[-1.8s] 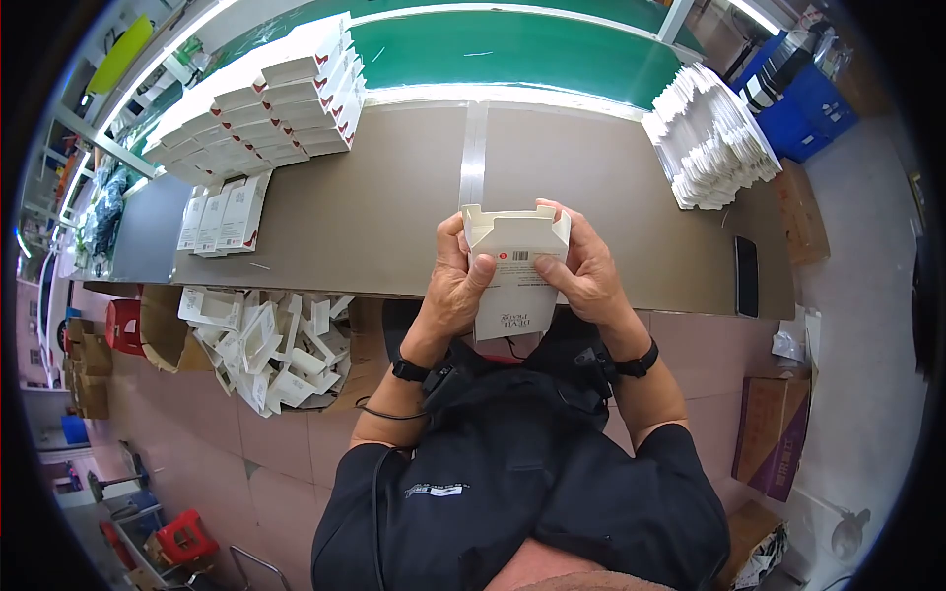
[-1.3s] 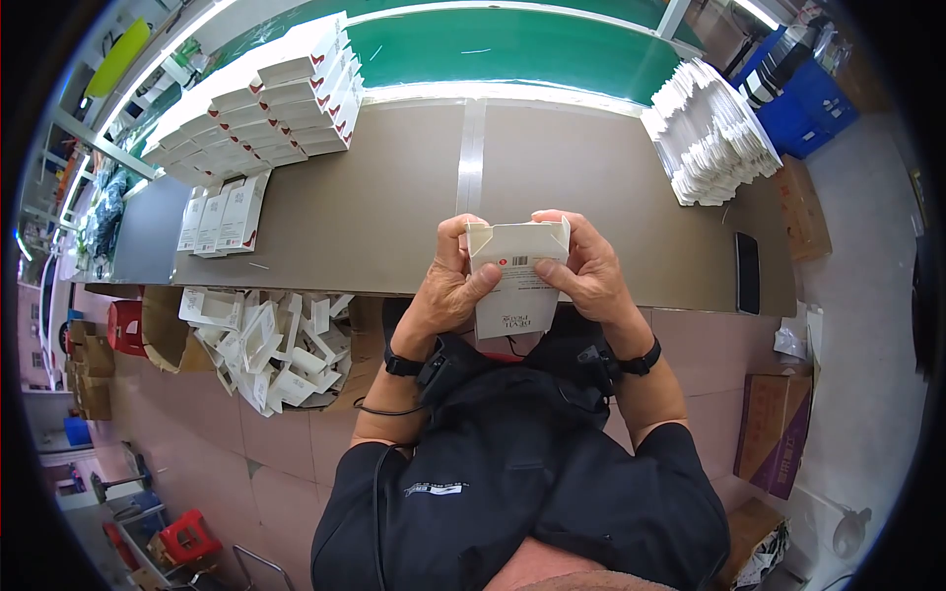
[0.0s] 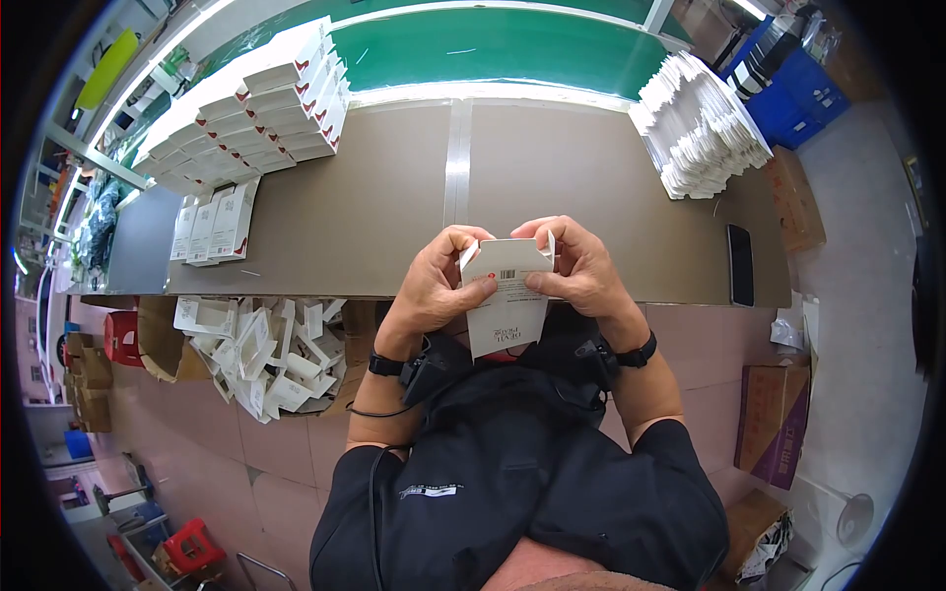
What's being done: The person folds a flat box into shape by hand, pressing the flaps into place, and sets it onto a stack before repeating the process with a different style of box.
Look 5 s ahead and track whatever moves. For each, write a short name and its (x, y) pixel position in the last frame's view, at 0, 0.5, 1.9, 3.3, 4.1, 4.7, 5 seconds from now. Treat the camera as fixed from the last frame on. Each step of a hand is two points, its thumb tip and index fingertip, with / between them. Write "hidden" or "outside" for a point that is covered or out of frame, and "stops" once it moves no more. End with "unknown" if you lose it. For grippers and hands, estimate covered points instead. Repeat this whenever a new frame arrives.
left hand: (493, 285)/(478, 253) (492, 279)/(481, 247) (491, 280)/(476, 248) (489, 261)/(492, 234) (500, 267)/(489, 230) (507, 273)/(495, 245) (504, 269)/(490, 231)
right hand: (527, 280)/(539, 248) (530, 267)/(519, 231) (534, 261)/(525, 238) (541, 242)/(530, 233) (523, 262)/(520, 236) (525, 265)/(523, 244) (527, 264)/(530, 231)

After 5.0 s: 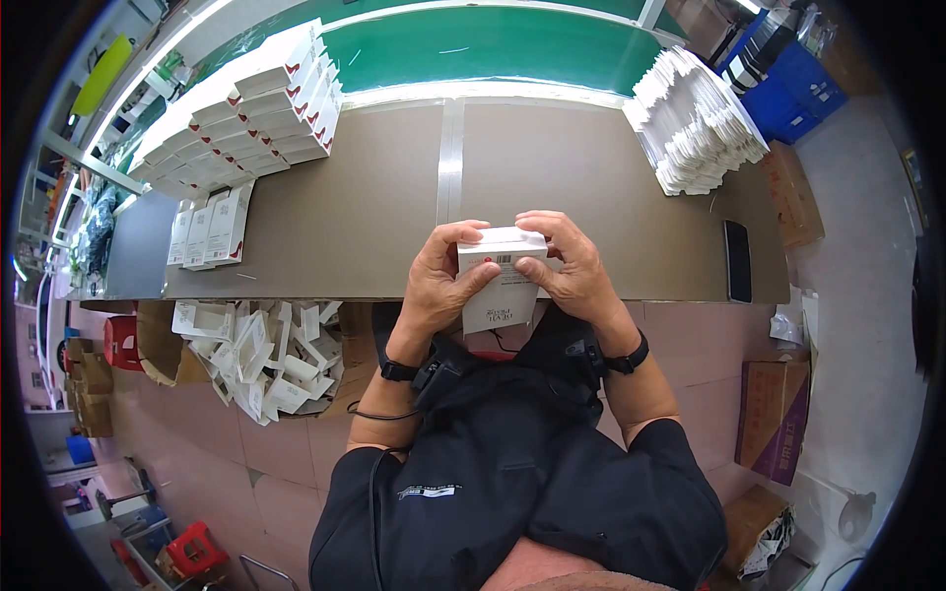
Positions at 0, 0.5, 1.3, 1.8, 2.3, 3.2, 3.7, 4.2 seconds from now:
white printed cardboard box: (500, 282) (496, 276) (468, 264) (464, 288) (370, 219) (254, 215) (257, 211) (263, 211)
left hand: (496, 269)/(480, 231) (483, 253)/(468, 209) (433, 231)/(428, 214) (444, 312)/(433, 222) (377, 279)/(337, 218) (271, 231)/(232, 238) (273, 228)/(235, 235) (345, 225)/(311, 213)
right hand: (519, 264)/(521, 231) (524, 254)/(525, 211) (508, 263)/(505, 224) (507, 255)/(495, 245) (522, 230)/(522, 206) (514, 249)/(513, 229) (623, 185)/(625, 172) (752, 130)/(761, 126)

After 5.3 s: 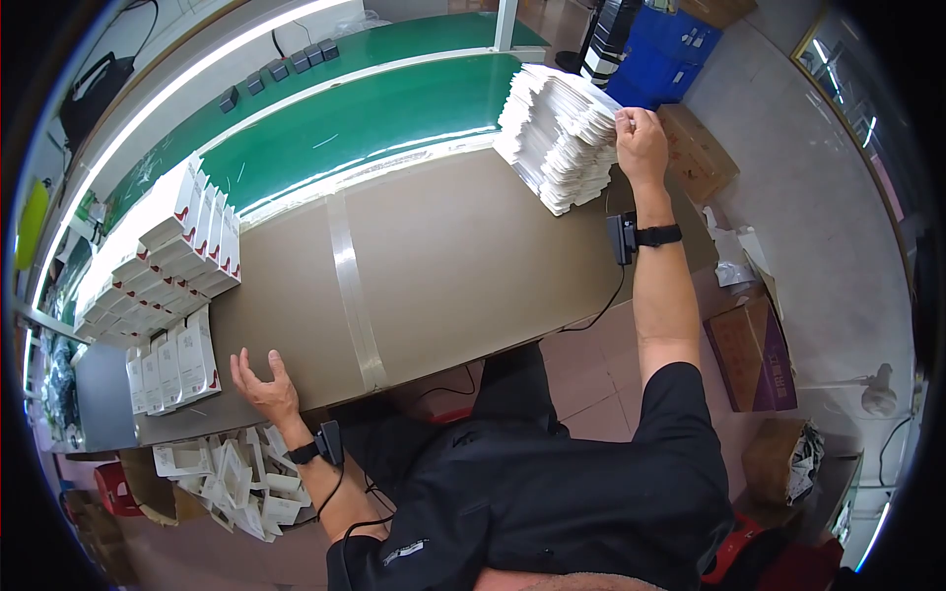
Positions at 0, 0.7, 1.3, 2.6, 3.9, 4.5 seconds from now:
white printed cardboard box: (584, 95) (594, 99) (593, 97) (575, 98) (405, 303) (396, 285)
right hand: (618, 111)/(621, 110) (634, 118)/(649, 120) (632, 115)/(645, 113) (563, 106)/(581, 87) (470, 286)/(458, 279) (428, 296)/(420, 268)

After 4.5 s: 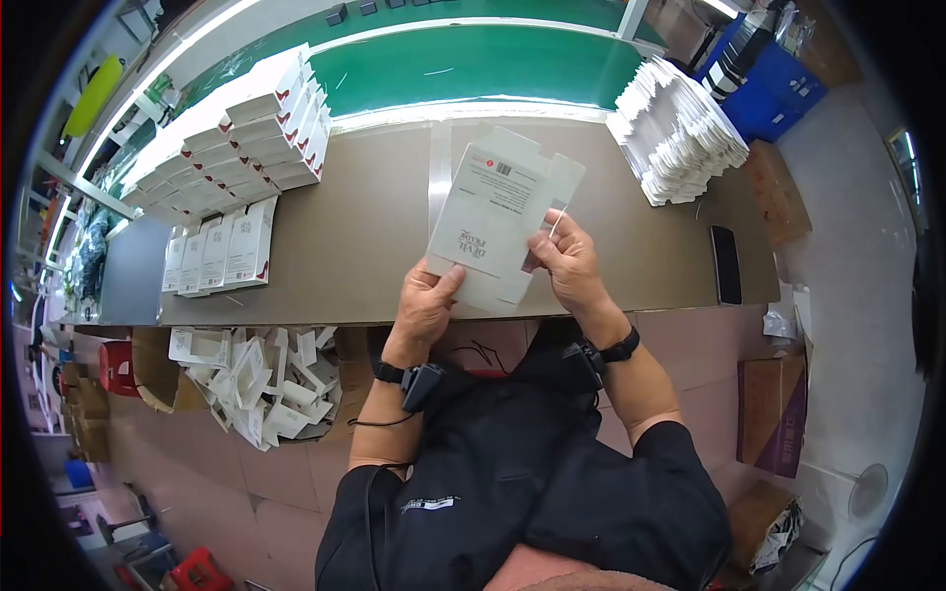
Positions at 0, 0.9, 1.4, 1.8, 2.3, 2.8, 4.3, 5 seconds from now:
white printed cardboard box: (500, 217) (488, 247) (487, 256) (493, 261) (491, 264) (490, 261) (500, 282) (500, 289)
left hand: (455, 265)/(461, 245) (464, 265)/(467, 235) (447, 254)/(485, 245) (456, 254)/(472, 245) (466, 259)/(463, 248) (460, 259)/(458, 240) (477, 275)/(453, 224) (486, 295)/(461, 229)
right hand: (532, 236)/(526, 209) (499, 258)/(506, 213) (505, 259)/(498, 226) (502, 267)/(494, 241) (502, 262)/(490, 255) (507, 259)/(497, 248) (520, 258)/(529, 206) (517, 266)/(532, 221)

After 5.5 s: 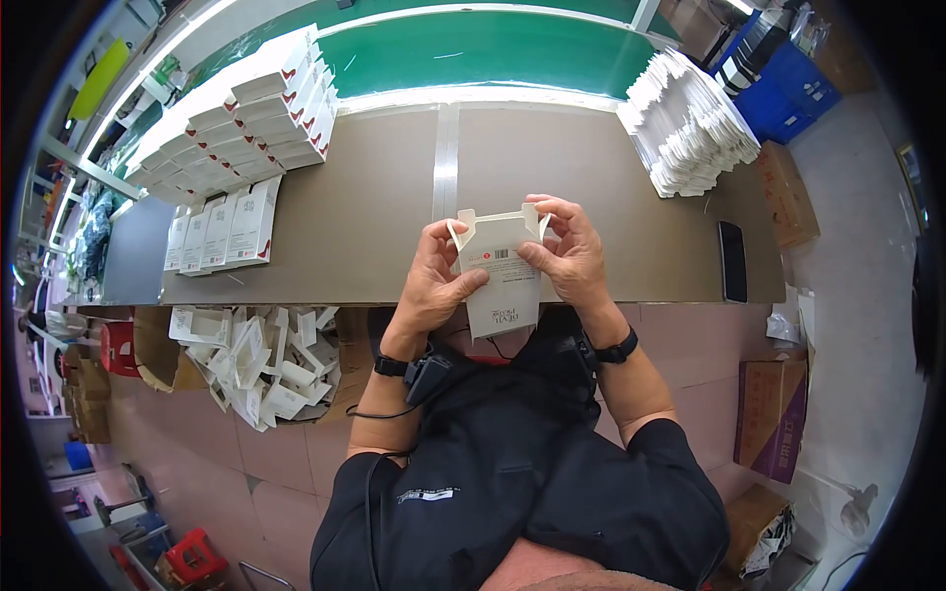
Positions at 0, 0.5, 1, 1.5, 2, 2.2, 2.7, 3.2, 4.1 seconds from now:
white printed cardboard box: (501, 273) (503, 275) (504, 278) (502, 285) (501, 295) (502, 293) (508, 291) (502, 286) (497, 291)
left hand: (487, 274)/(467, 229) (485, 271)/(456, 230) (488, 274)/(465, 224) (485, 275)/(477, 222) (482, 285)/(478, 232) (483, 279)/(482, 230) (487, 274)/(492, 254) (475, 261)/(479, 247) (486, 269)/(480, 237)
right hand: (520, 247)/(536, 205) (522, 247)/(535, 207) (522, 250)/(533, 204) (519, 253)/(518, 213) (517, 256)/(510, 239) stops

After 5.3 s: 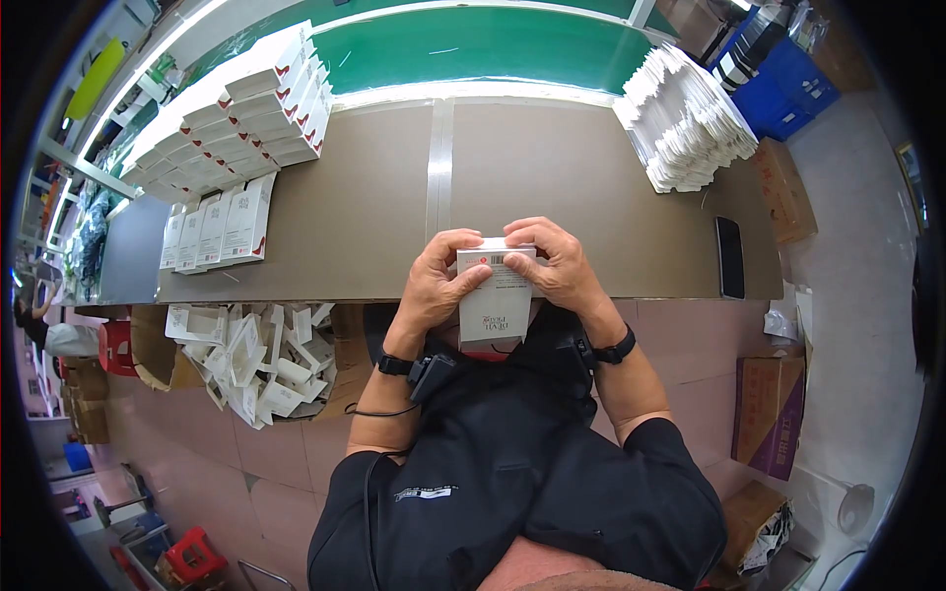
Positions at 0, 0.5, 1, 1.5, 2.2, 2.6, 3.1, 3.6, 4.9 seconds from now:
white printed cardboard box: (494, 291) (495, 285) (492, 282) (491, 283) (491, 274) (473, 258) (474, 271) (447, 242) (288, 206)
left hand: (488, 271)/(478, 248) (482, 266)/(467, 221) (482, 263)/(465, 217) (475, 249)/(468, 224) (474, 248)/(465, 231) (427, 230)/(438, 218) (449, 301)/(428, 215) (414, 293)/(389, 226) (305, 233)/(257, 225)
right hand: (507, 258)/(512, 245) (509, 259)/(512, 230) (508, 258)/(510, 220) (503, 256)/(512, 213) (501, 259)/(505, 218) (503, 262)/(502, 229) (508, 247)/(501, 238) (519, 226)/(528, 196) (512, 242)/(510, 224)

